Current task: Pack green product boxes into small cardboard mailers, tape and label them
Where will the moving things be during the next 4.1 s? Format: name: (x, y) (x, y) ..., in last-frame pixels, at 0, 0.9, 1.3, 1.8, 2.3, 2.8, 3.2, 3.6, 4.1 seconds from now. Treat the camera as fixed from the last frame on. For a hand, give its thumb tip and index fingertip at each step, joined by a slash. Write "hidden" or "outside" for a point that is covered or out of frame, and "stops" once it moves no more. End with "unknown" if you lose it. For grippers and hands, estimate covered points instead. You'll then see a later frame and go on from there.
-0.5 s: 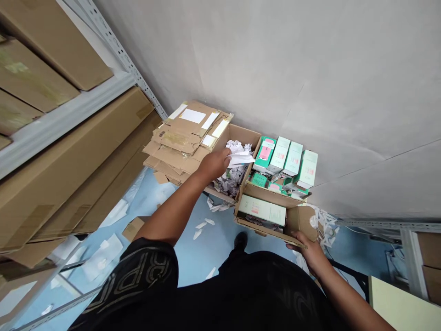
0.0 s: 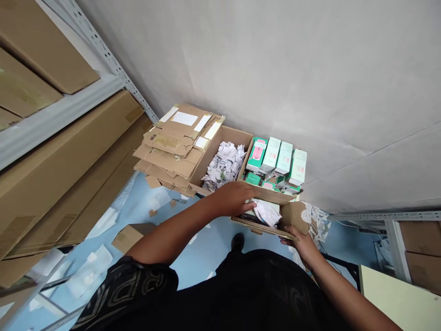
small cardboard mailer box: (269, 214) (331, 236) outside outside outside outside outside outside outside
wad of crumpled white paper: (266, 212) outside outside outside outside outside hidden hidden hidden
left hand: (254, 204)/(258, 198) (309, 221)/(306, 197) (424, 285)/(437, 279) outside outside outside outside outside outside
right hand: (283, 229)/(284, 227) (347, 264)/(342, 259) unknown

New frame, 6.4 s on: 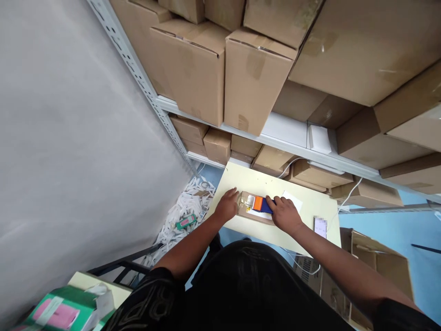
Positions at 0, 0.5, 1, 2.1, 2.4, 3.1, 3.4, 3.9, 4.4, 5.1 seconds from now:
small cardboard mailer box: (255, 208) (258, 209) (261, 207) (258, 206) (260, 205) (261, 199) stops
tape dispenser with yellow roll: (262, 205) (270, 207) (306, 218) (293, 229) (298, 230) (292, 230) (296, 227) (301, 236) (286, 245) (271, 243)
left hand: (237, 205)/(240, 192) (251, 217)/(250, 197) (251, 216)/(250, 196) (243, 216)/(238, 200) (245, 210)/(242, 203) (252, 210)/(251, 209) (290, 214)/(283, 220) (299, 217)/(294, 221) (284, 203)/(283, 199) (271, 198)/(274, 187)
right hand: (275, 210)/(267, 197) (282, 211)/(272, 198) (317, 222)/(305, 211) (293, 228)/(297, 219) (275, 219)/(278, 209) (294, 229)/(299, 227) (300, 230)/(300, 222) (304, 243)/(305, 228) (289, 247)/(289, 240) (275, 244)/(275, 236)

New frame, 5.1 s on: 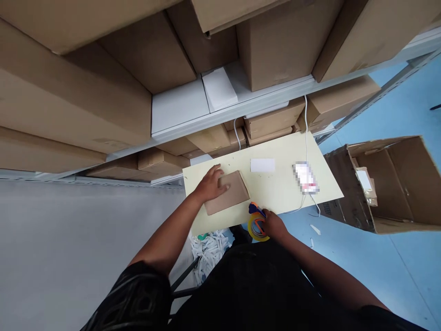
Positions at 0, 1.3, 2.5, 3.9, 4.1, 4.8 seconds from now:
small cardboard mailer box: (226, 192) (223, 179) (217, 177) (217, 181) stops
tape dispenser with yellow roll: (258, 223) (255, 198) (251, 177) (249, 184) (265, 214) (233, 229)
left hand: (228, 188)/(227, 173) (239, 197)/(226, 177) (225, 190)/(216, 173) (225, 202)/(215, 182) (226, 202)/(215, 181) (228, 203)/(215, 181)
right hand: (264, 222)/(262, 211) (263, 199)/(261, 191) (254, 179)/(252, 173) (256, 186)/(253, 179) (271, 212)/(265, 203) (235, 223)/(229, 216)

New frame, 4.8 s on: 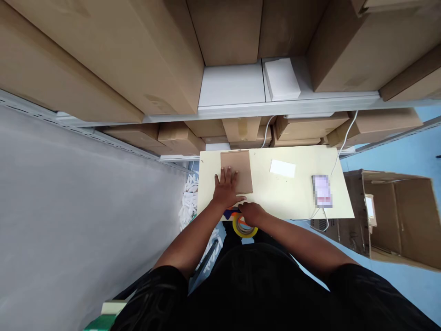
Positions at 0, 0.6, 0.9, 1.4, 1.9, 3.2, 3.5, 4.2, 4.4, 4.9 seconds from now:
small cardboard mailer box: (236, 173) (236, 173) (237, 180) (240, 187) (239, 187) (239, 189) (240, 192) (244, 190) (243, 185) (244, 191)
tape dispenser with yellow roll: (243, 223) (286, 205) (287, 198) (287, 200) hidden (231, 78) stops
left hand: (245, 196)/(236, 172) (245, 196)/(235, 173) (252, 201)/(235, 184) (223, 182)/(219, 176) (217, 186)/(216, 174) (214, 189)/(215, 187) (215, 193)/(217, 189) (215, 198)/(220, 200) (215, 190)/(220, 189) (234, 183)/(236, 183)
right hand: (246, 218)/(241, 209) (294, 209)/(293, 201) (293, 201)/(296, 197) (292, 199)/(296, 191) unknown

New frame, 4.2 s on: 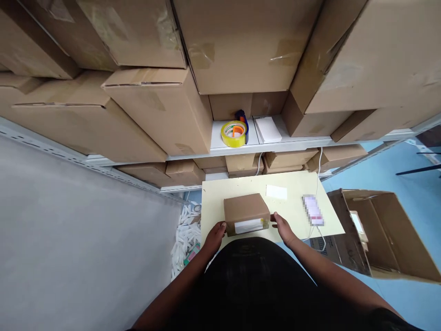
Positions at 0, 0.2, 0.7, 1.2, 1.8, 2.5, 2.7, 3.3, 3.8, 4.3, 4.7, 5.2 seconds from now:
white shipping label: (276, 191) (276, 191) (276, 191) (276, 191) (278, 191) (277, 190) (276, 191) (277, 191) (284, 190) (286, 196) (289, 201) (293, 202)
left hand: (224, 222)/(227, 225) (225, 214)/(227, 214) (241, 206)/(241, 206) (273, 196)/(274, 193) (277, 196)/(277, 194) (278, 190)/(273, 184) (271, 186)/(268, 184) (270, 185)/(269, 186) (288, 195)/(285, 195) (287, 192)/(288, 191) stops
right hand: (274, 212)/(267, 218) (274, 204)/(268, 209) (280, 209)/(276, 217) (295, 228)/(292, 233) (299, 233)/(296, 236) (295, 227)/(292, 230) (295, 226)/(292, 229) (294, 222)/(292, 226) (294, 191)/(291, 196) (290, 196)/(291, 198) (295, 197)/(296, 201) (300, 202)/(301, 206)

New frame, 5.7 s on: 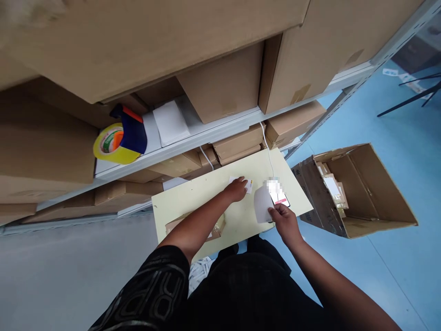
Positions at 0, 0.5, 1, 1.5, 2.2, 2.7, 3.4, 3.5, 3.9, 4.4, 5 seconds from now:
white shipping label: (264, 204) (217, 221) (160, 269) outside outside (100, 330) outside outside (119, 312) (126, 302) (139, 295)
label backing paper: hidden hidden hidden hidden hidden hidden hidden hidden (122, 315) outside hidden
left hand: (245, 189)/(248, 182) (217, 225)/(218, 220) (144, 286)/(149, 277) outside outside outside outside outside outside outside (144, 316)/(141, 302)
right hand: (269, 207)/(272, 214) (224, 212)/(227, 214) (151, 279)/(164, 265) outside/(117, 293) outside/(124, 313) outside/(117, 320) outside outside (119, 297)/(128, 297) (124, 297)/(135, 295) (138, 291)/(148, 287)

